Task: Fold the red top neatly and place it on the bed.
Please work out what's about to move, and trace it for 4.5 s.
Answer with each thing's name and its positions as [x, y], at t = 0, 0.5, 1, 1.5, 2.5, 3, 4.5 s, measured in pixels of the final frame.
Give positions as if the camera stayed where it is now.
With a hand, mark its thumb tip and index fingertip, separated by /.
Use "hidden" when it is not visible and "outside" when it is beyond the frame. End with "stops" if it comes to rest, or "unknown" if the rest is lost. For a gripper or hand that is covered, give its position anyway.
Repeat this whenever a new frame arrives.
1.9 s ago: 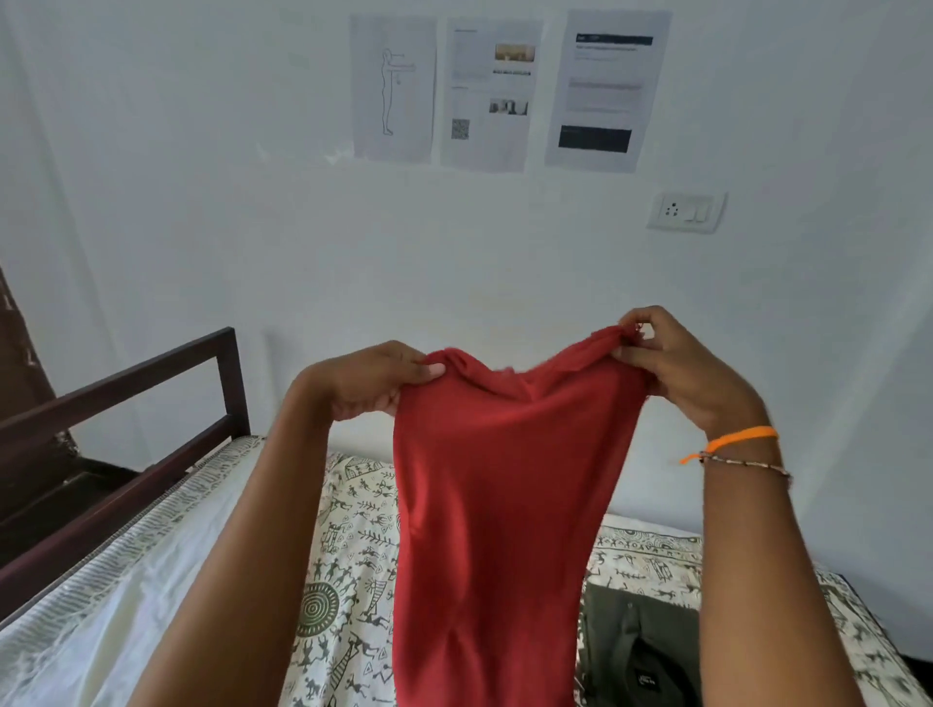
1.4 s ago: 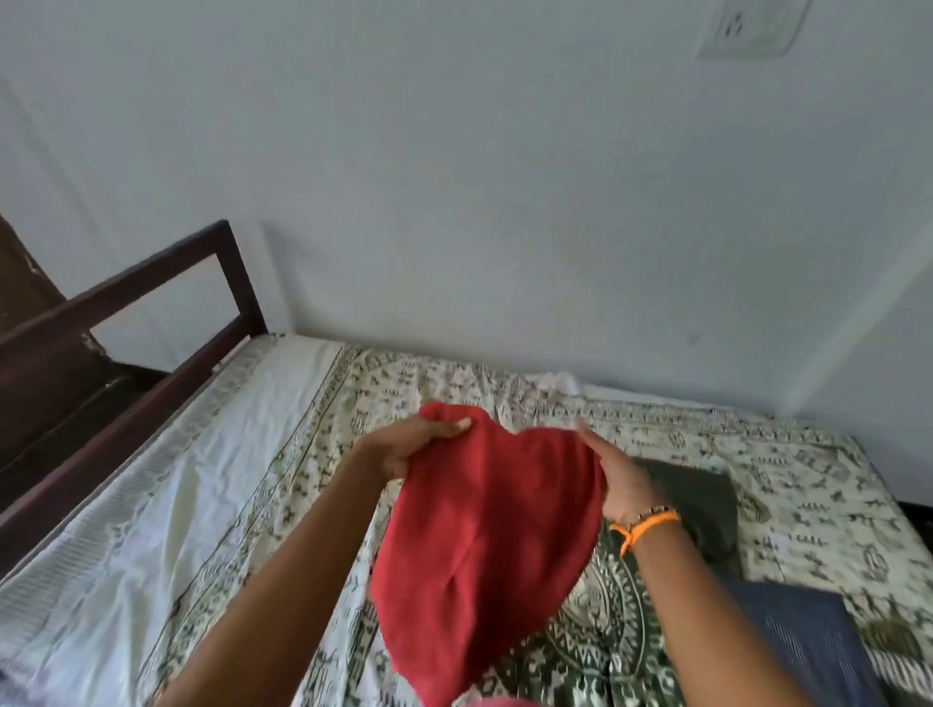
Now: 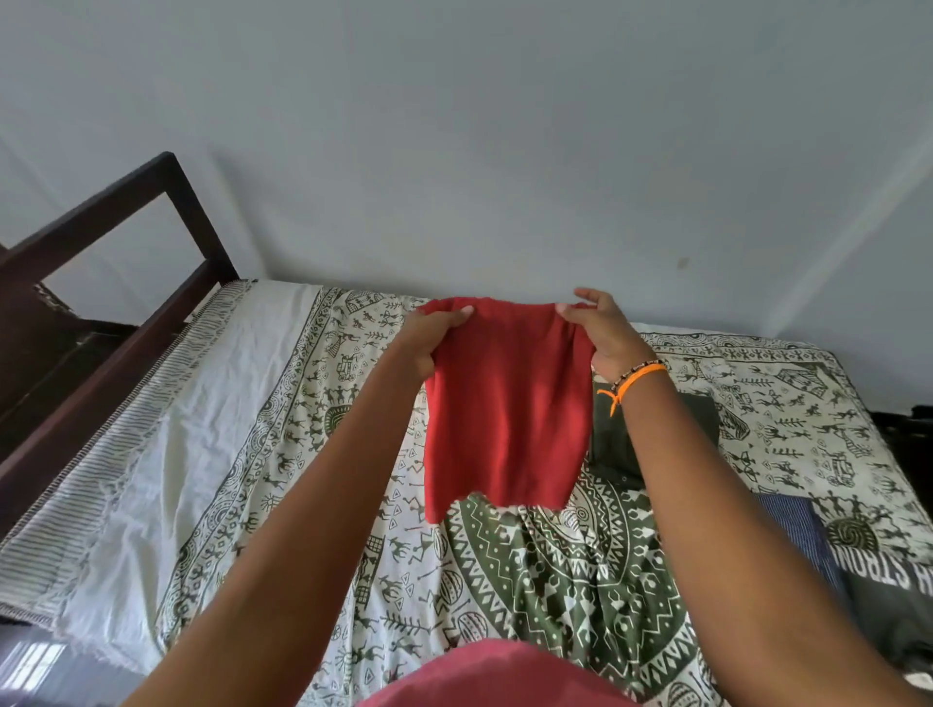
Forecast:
red top: [507, 405] [513, 525] [511, 527] [507, 489] [505, 486] [509, 482] [757, 560]
left hand: [476, 317]/[473, 309] [488, 620]/[481, 614] [470, 591]/[462, 586] [455, 448]/[444, 440] [466, 515]/[464, 539] [468, 494]/[467, 481] [768, 564]/[750, 523]
right hand: [553, 311]/[568, 294] [565, 611]/[549, 575] [574, 597]/[569, 583] [539, 447]/[546, 431] [521, 494]/[524, 502] [525, 483]/[536, 481] [771, 566]/[780, 530]

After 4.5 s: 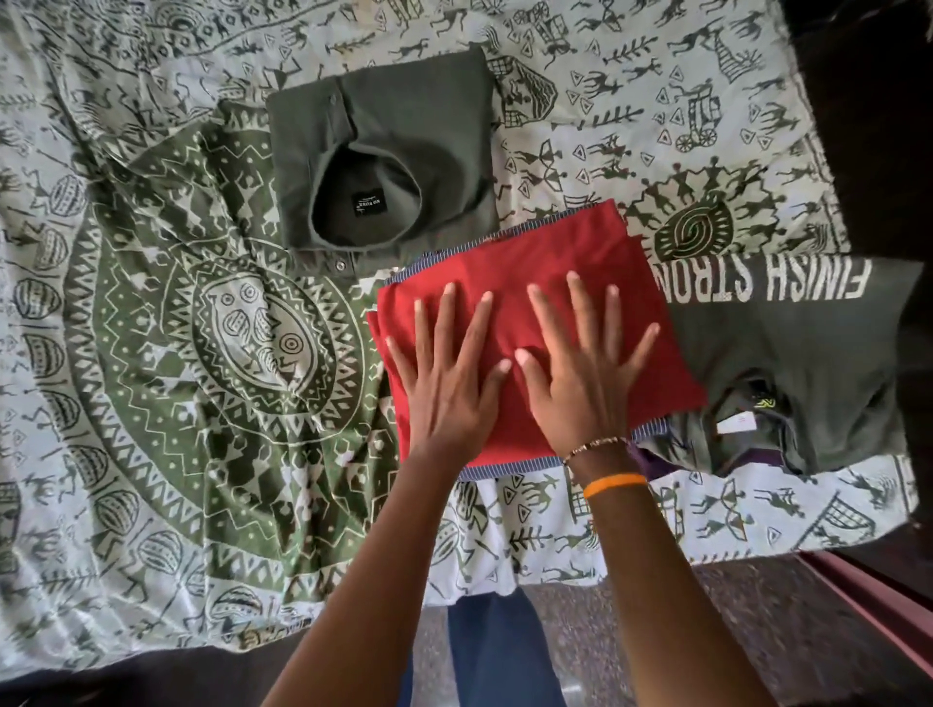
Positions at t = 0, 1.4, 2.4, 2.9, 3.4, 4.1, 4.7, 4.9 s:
dark green collared shirt: [385, 160] [385, 160] [385, 160] [385, 160] [385, 160] [397, 164] [431, 143] [552, 133]
olive FINISH STRONG t-shirt: [787, 357] [787, 357] [762, 347] [740, 349] [768, 355] stops
left hand: [508, 355]/[483, 292] [598, 617]/[635, 628] [685, 420]/[663, 412] [709, 431]/[673, 435] [592, 342]/[617, 350] [302, 225]/[286, 245] [344, 166]/[352, 167] [452, 168]/[454, 151]
right hand: [520, 353]/[535, 286] [702, 620]/[685, 602] [820, 411]/[836, 401] [818, 417]/[833, 400] [686, 333]/[672, 314] [461, 168]/[500, 173] [498, 129]/[500, 106] [654, 121]/[650, 88]

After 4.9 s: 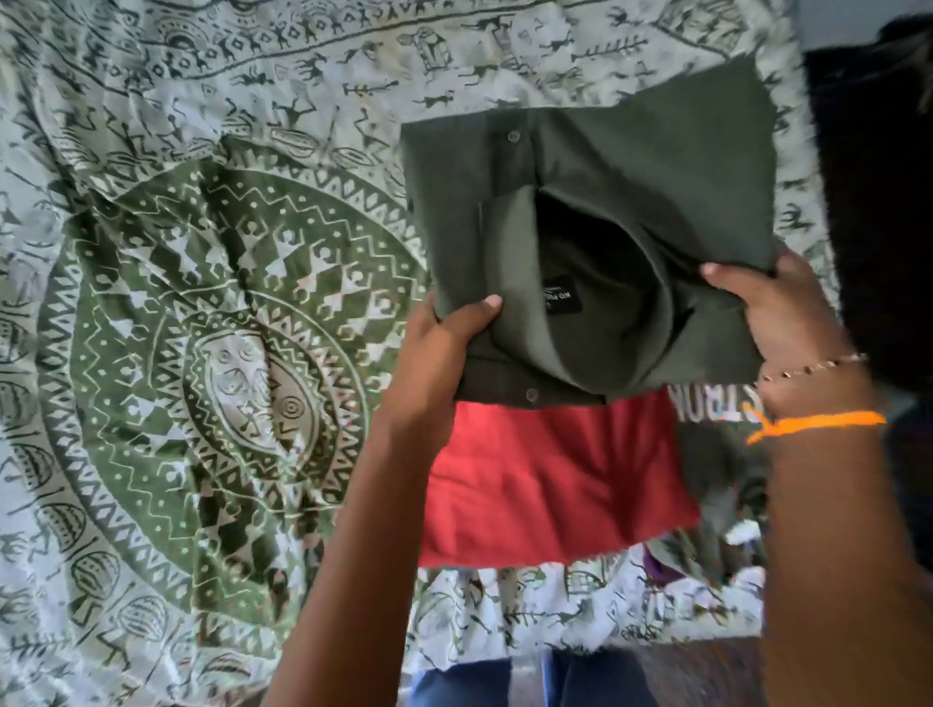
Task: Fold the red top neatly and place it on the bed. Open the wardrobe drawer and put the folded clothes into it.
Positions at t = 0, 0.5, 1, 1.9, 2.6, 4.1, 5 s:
dark green collared shirt: [590, 248] [812, 446] [767, 431] stops
left hand: [496, 305]/[502, 295] [754, 552]/[752, 523] [801, 495]/[765, 431] [844, 557]/[854, 526] outside unknown
right hand: [699, 267]/[698, 231] [932, 493]/[925, 456] [832, 479]/[858, 417] [916, 526]/[895, 506] outside unknown

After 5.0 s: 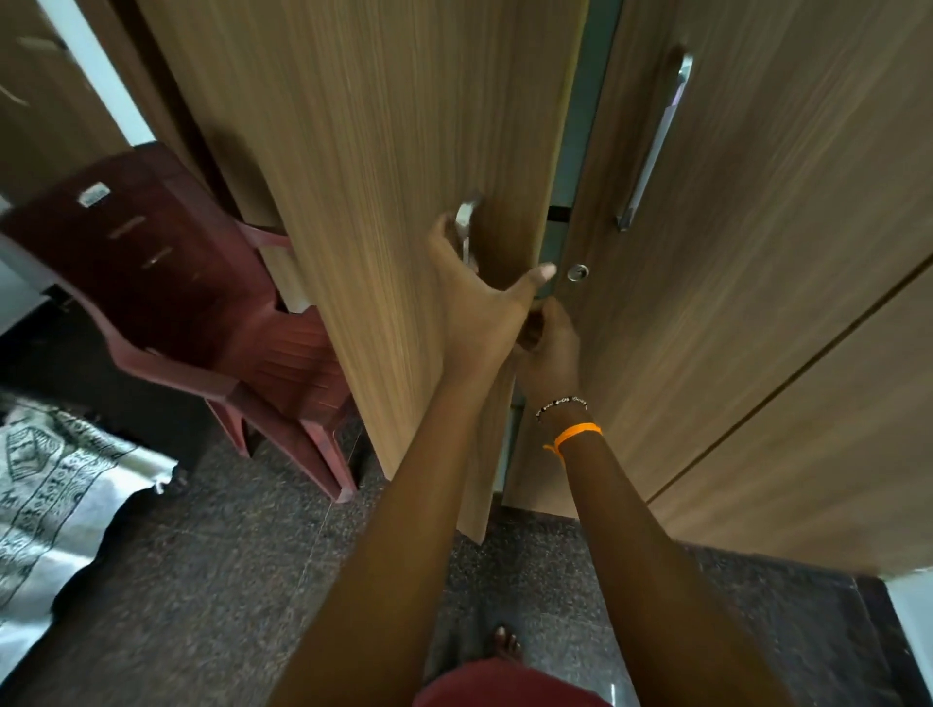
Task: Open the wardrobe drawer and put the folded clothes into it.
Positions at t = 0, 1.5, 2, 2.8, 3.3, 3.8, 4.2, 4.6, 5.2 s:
wooden wardrobe door: [401, 204] [232, 311] stops
wooden wardrobe door with lock: [714, 219] [714, 219] [749, 196] outside outside outside [832, 460] stops
white wardrobe drawer: hidden [534, 261] [534, 261] [534, 261] [534, 261] [534, 261] [534, 261] [534, 261] [560, 258]
left hand: [552, 269]/[461, 217] [291, 426]/[298, 411] [543, 303]/[555, 293] [698, 565]/[783, 490] [868, 647]/outside [800, 568]/[882, 552] [547, 395]/[575, 388] [472, 291]/[484, 286] [445, 280]/[470, 278]
right hand: [495, 338]/[515, 326] [359, 385]/[360, 383] [612, 207]/[637, 170] [890, 413]/outside outside outside [619, 382]/[610, 387] [611, 306]/[605, 303] [675, 304]/[640, 290]

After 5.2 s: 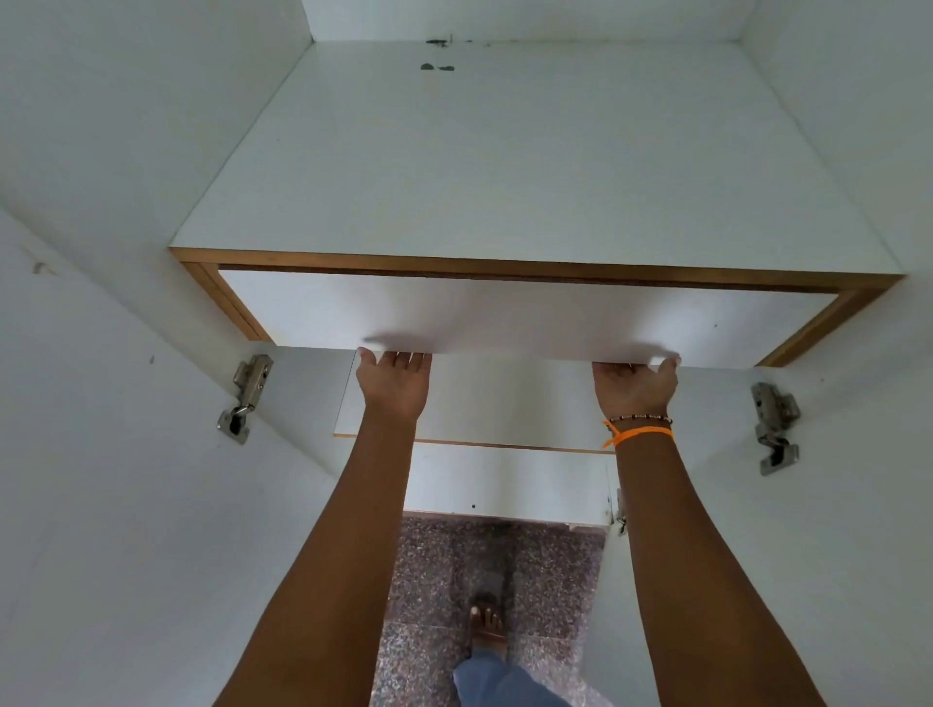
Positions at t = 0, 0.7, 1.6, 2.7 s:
white wardrobe drawer: [518, 318] [518, 475] [503, 614] [222, 657]
left hand: [370, 347]/[406, 333] [328, 496]/[368, 462] [303, 623]/[356, 588] outside
right hand: [675, 352]/[628, 332] [719, 527]/[671, 492] [759, 696]/[699, 618] outside

